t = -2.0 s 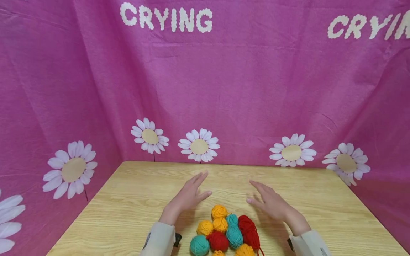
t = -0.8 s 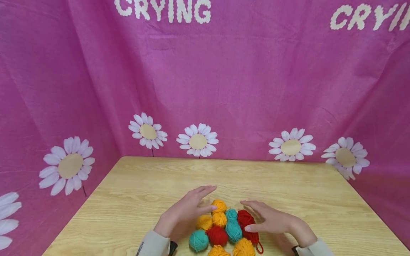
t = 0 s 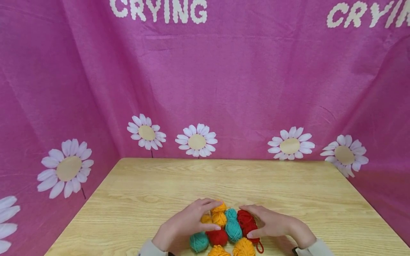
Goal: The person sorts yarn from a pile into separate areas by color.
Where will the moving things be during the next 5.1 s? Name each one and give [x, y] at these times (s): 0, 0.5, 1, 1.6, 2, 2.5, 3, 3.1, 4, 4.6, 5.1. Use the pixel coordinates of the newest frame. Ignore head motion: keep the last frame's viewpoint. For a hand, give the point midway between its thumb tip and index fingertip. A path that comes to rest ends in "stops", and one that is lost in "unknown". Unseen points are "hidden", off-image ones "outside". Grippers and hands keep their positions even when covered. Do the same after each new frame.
large red yarn skein: [248, 225] [248, 225] [247, 225] [248, 225] [248, 224] [249, 220] [253, 215] [254, 214] [266, 201] [275, 195] [282, 191]
left hand: [224, 211] [224, 224] [223, 229] stops
right hand: [244, 215] [243, 216] [240, 218] [241, 219] [242, 218] [244, 214] [248, 208] [248, 208] [260, 196] [269, 189] [275, 185]

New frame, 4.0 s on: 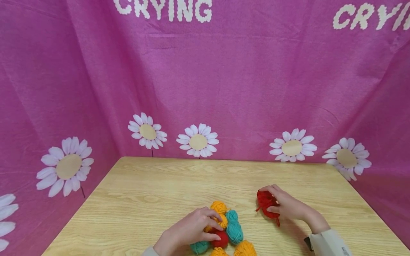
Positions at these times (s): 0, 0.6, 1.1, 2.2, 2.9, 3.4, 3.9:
large red yarn skein: [268, 203] [277, 197] [283, 193] [287, 192] stops
right hand: [261, 198] [271, 191] [277, 187] [282, 185] stops

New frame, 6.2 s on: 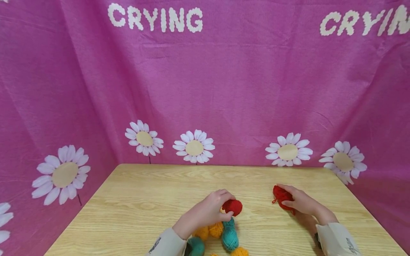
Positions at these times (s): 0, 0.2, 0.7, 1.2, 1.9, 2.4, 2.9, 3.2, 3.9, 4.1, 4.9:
small red yarn ball: [233, 207] [235, 205] [237, 200] [245, 193] [254, 193] [256, 193] [259, 193] [261, 194] [264, 199] stops
left hand: [235, 205] [238, 202] [240, 197] [248, 191] [256, 191] [257, 192] [260, 193] [262, 193] [265, 197] stops

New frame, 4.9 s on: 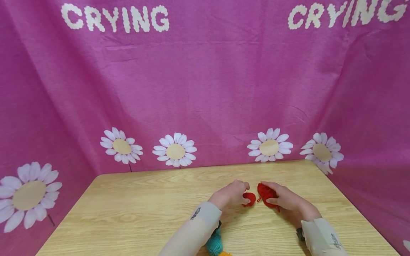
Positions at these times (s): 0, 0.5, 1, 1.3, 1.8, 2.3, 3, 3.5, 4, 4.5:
left hand: [250, 193] [247, 194] [241, 194] [233, 195] [219, 198] [216, 195] [209, 196] [205, 203] [207, 214] [205, 219]

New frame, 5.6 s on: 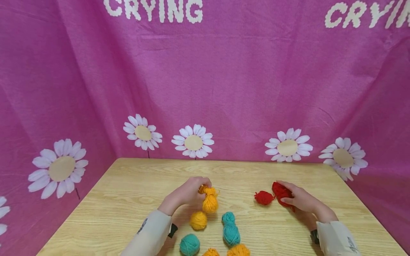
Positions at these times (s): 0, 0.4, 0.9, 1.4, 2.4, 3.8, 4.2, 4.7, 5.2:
two-lobed yellow yarn skein: [209, 198] [207, 189] [204, 185] [203, 183] [202, 185] stops
left hand: [210, 190] [207, 183] [203, 178] [202, 176] [200, 180] stops
right hand: [278, 188] [277, 189] [278, 188] [278, 189] [276, 189] [260, 186] [242, 192] [218, 204] [202, 217]

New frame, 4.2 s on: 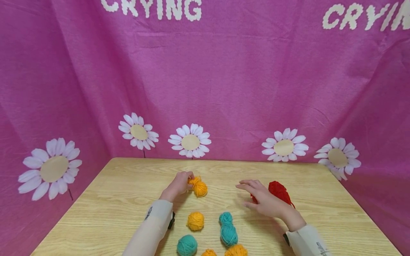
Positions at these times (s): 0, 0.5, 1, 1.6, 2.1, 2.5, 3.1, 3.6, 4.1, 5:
round yellow yarn ball: [196, 221] [196, 221] [196, 221] [196, 223] [197, 222] [200, 212] [207, 198] [210, 190] [214, 188] [216, 191]
right hand: [240, 191] [215, 204] [199, 218] [196, 223] [198, 222] [200, 211] [206, 197] [209, 189] [213, 187] [215, 190]

